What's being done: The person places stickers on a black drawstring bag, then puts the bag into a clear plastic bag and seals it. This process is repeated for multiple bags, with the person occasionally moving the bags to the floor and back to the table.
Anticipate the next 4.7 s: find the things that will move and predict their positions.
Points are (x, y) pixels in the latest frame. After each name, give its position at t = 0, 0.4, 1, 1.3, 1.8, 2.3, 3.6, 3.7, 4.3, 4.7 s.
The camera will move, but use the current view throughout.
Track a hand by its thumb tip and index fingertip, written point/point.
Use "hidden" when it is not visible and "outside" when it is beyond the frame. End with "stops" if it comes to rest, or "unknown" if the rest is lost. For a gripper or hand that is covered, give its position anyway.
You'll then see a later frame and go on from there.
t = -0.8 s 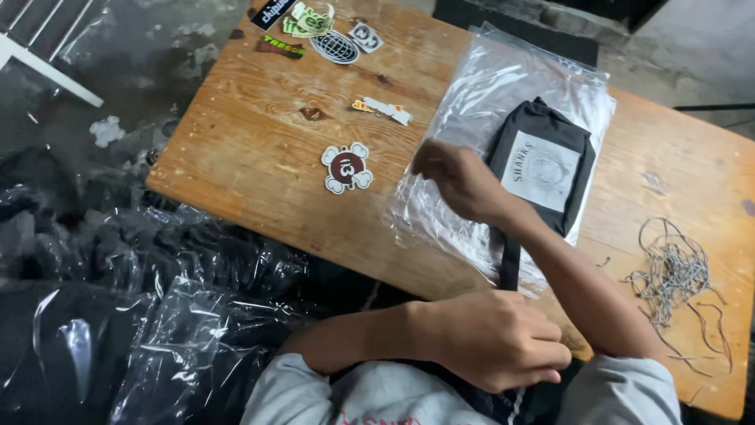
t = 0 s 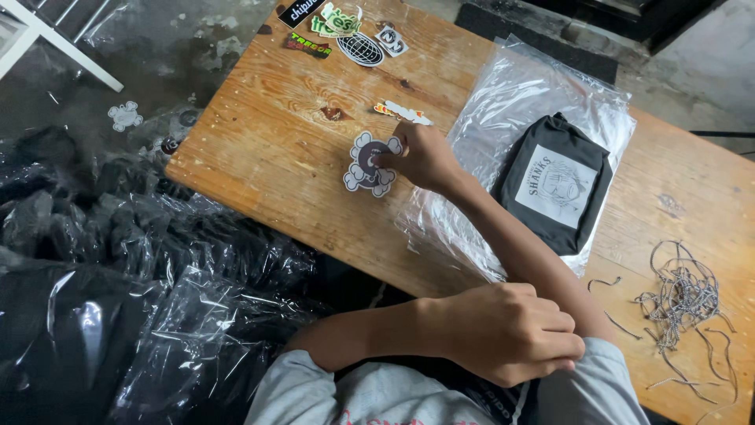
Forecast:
skull and crossbones tag: (375, 157) (426, 127) (620, 158) (603, 170) (599, 183) (586, 197) (580, 204) (577, 204) (594, 219) (606, 230)
short piece of grey string: hidden (465, 190) (601, 236) (606, 226) (607, 233) (591, 201) (597, 213) (597, 213) (608, 212) (565, 217)
left hand: (571, 367)/(561, 354) (572, 283)/(568, 283) (585, 167)/(575, 163) (572, 175)/(569, 170) (575, 188)/(578, 174) (579, 201)/(584, 196) (571, 209)/(575, 213) (568, 212)/(573, 216) (524, 247)/(544, 248) (553, 223)/(542, 215)
right hand: (376, 161)/(404, 151) (458, 119)/(456, 141) (622, 188)/(609, 178) (624, 201)/(631, 173) (587, 207)/(589, 202) (600, 205)/(604, 203) (630, 204)/(622, 199) (635, 205)/(626, 200) (622, 216)/(621, 224) (570, 246)/(583, 225)

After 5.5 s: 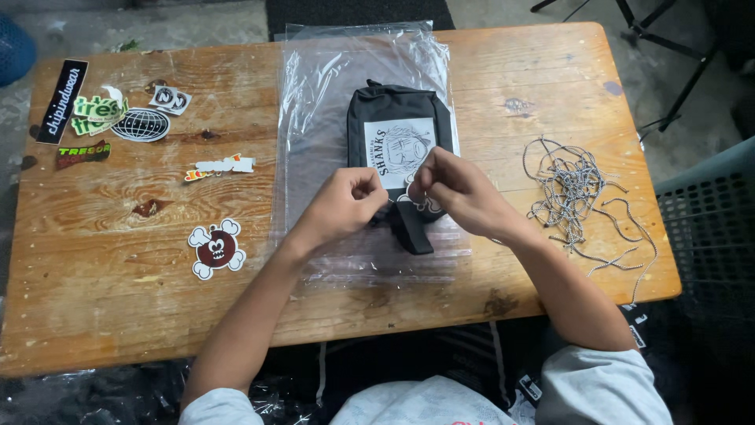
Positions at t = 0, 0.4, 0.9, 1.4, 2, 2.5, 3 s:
skull and crossbones tag: (422, 198) (431, 200) (454, 177) hidden hidden hidden hidden
short piece of grey string: (399, 196) (410, 195) (415, 173) (426, 174) (425, 173) (410, 184) (398, 186)
left hand: (385, 194)/(380, 207) (392, 177)/(390, 192) (397, 182)/(401, 181) (403, 182)/(402, 172) (401, 180)/(411, 177) (404, 182)/(411, 177) (400, 181)/(387, 174)
right hand: (428, 190)/(416, 184) (432, 198)/(418, 186) (432, 165)/(416, 154) (448, 142)/(432, 140) (446, 142)/(432, 143) (413, 172)/(410, 162) (401, 191)/(399, 181)

